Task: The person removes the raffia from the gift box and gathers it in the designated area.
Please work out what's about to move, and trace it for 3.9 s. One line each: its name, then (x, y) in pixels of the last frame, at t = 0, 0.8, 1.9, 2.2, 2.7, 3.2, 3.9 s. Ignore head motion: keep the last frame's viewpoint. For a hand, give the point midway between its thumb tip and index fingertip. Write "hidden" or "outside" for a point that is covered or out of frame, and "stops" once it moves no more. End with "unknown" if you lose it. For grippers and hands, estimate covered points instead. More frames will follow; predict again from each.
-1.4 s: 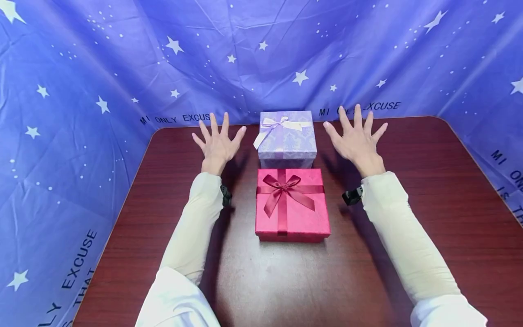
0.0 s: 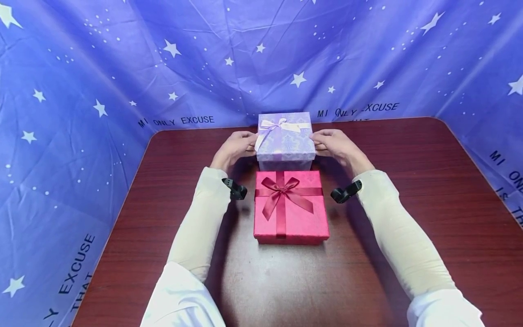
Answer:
purple gift box lid: (285, 135) (286, 124) (271, 110) (263, 116) (243, 124) (220, 127) (208, 144)
left hand: (264, 137) (261, 126) (241, 99) (235, 109) (218, 123) (197, 128) (188, 146)
right hand: (314, 136) (317, 124) (310, 102) (301, 107) (277, 117) (251, 123) (236, 141)

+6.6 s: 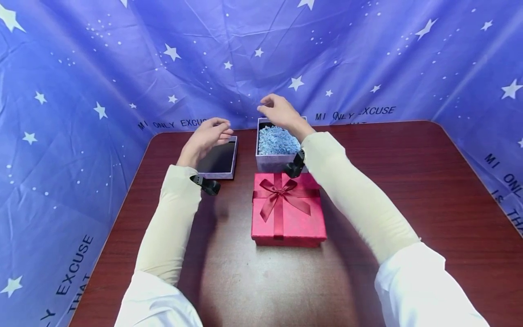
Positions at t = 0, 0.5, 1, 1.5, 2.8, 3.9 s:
light blue raffia bunch: (279, 141) (279, 141) (276, 140) (274, 139) (280, 134) (294, 117)
left hand: (232, 124) (259, 135) (261, 139) stops
right hand: (263, 104) (278, 118) (278, 131) (278, 139) (289, 120) (308, 100)

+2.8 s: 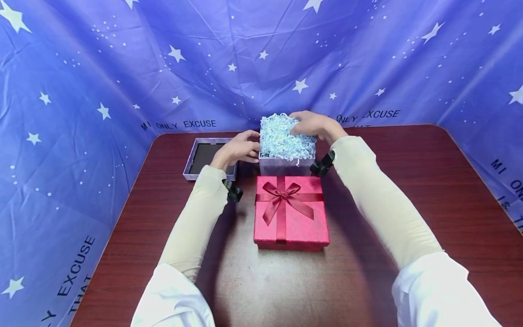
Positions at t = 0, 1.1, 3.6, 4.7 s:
light blue raffia bunch: (285, 137) (299, 120) (372, 153) (375, 155)
right hand: (293, 123) (313, 103) (389, 138) (387, 127)

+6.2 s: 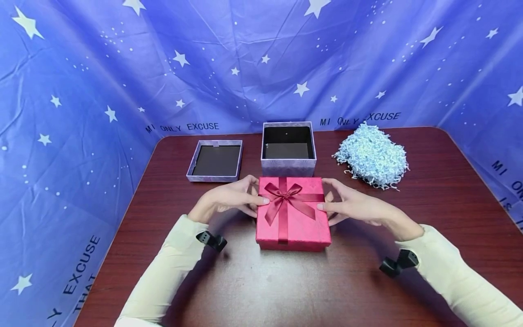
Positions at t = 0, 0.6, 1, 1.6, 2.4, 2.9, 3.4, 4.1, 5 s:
red gift box lid: (293, 211) (293, 210) (293, 208) (295, 196) (286, 154) (262, 146) (238, 152) (211, 173) (195, 199)
left hand: (267, 195) (267, 194) (267, 193) (266, 178) (251, 147) (228, 137) (202, 151) (178, 177) (166, 203)
right hand: (322, 194) (323, 193) (324, 192) (329, 177) (327, 151) (307, 143) (279, 158) (242, 182) (223, 208)

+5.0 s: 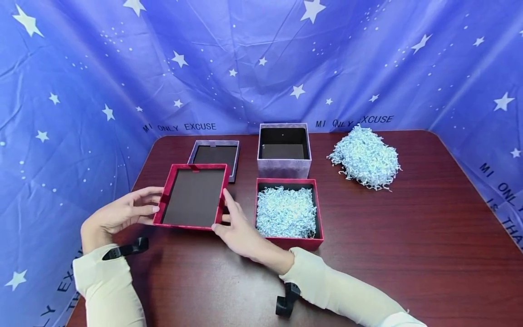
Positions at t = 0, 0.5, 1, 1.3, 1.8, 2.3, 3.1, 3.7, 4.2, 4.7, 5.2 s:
red gift box lid: (193, 197) (191, 209) stops
light blue raffia bunch: (286, 213) (286, 213) (286, 213) (286, 213) (286, 213) (286, 213) (286, 213) (275, 214) (273, 217) (277, 217) (277, 214)
left hand: (164, 201) (166, 213) (171, 216) (171, 216) (170, 198) (212, 171) (261, 184) (264, 189) stops
right hand: (220, 206) (217, 218) (221, 221) (220, 221) (213, 218) (239, 195) (271, 203) (274, 211) (278, 219) (278, 215) (283, 207)

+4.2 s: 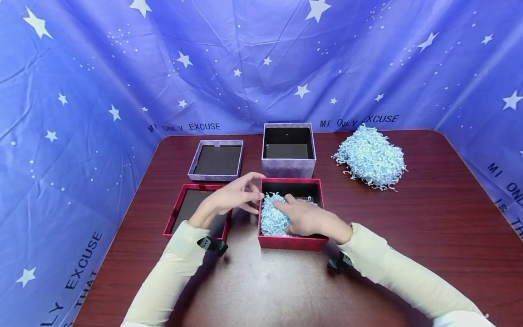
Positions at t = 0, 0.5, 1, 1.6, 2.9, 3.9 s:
light blue raffia bunch: (279, 215) (283, 215) (285, 212) (297, 196) (384, 199) (394, 218)
right hand: (282, 219) (282, 215) (287, 207) (306, 187) (397, 186) (399, 206)

